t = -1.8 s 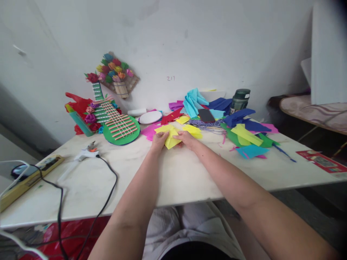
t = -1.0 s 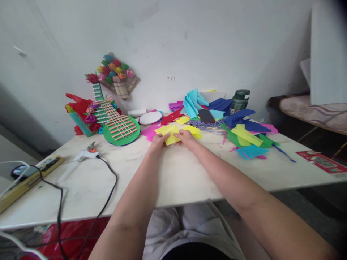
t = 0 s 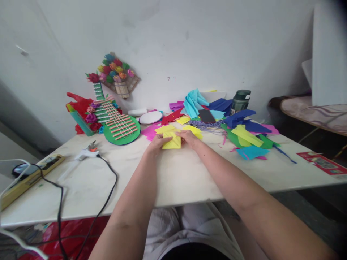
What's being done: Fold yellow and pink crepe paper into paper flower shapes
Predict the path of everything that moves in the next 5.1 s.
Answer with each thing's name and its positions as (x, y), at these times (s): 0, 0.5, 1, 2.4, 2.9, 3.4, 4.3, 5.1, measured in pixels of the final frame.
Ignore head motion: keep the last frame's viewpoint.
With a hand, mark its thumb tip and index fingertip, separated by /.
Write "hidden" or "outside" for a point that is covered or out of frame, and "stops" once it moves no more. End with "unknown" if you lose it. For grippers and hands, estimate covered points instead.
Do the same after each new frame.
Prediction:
small folded yellow paper: (172, 141) (171, 141) (169, 141) (165, 138) (166, 137) stops
right hand: (174, 133)/(176, 136) (173, 135)/(176, 138) (173, 135)/(174, 136) (168, 142)/(168, 141) (168, 141)/(171, 141) (170, 141)/(172, 142) (171, 139)/(175, 140) (173, 134)/(175, 135)

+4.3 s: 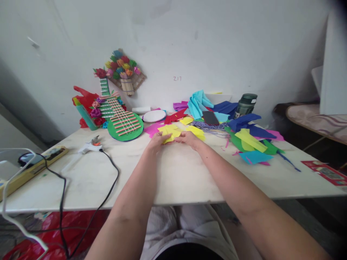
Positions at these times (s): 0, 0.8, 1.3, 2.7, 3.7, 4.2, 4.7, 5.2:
left hand: (173, 135)/(173, 133) (174, 135)/(174, 134) (176, 138)/(177, 137) (175, 135)/(170, 133) (173, 134)/(165, 128) (178, 135)/(177, 138) (175, 132)/(177, 135) (172, 131)/(173, 133)
right hand: (174, 139)/(178, 140) (176, 133)/(178, 135) (175, 139)/(180, 139) (178, 132)/(180, 133) (177, 131)/(180, 132) (177, 132)/(181, 134) (177, 132)/(179, 133) (175, 134)/(177, 134)

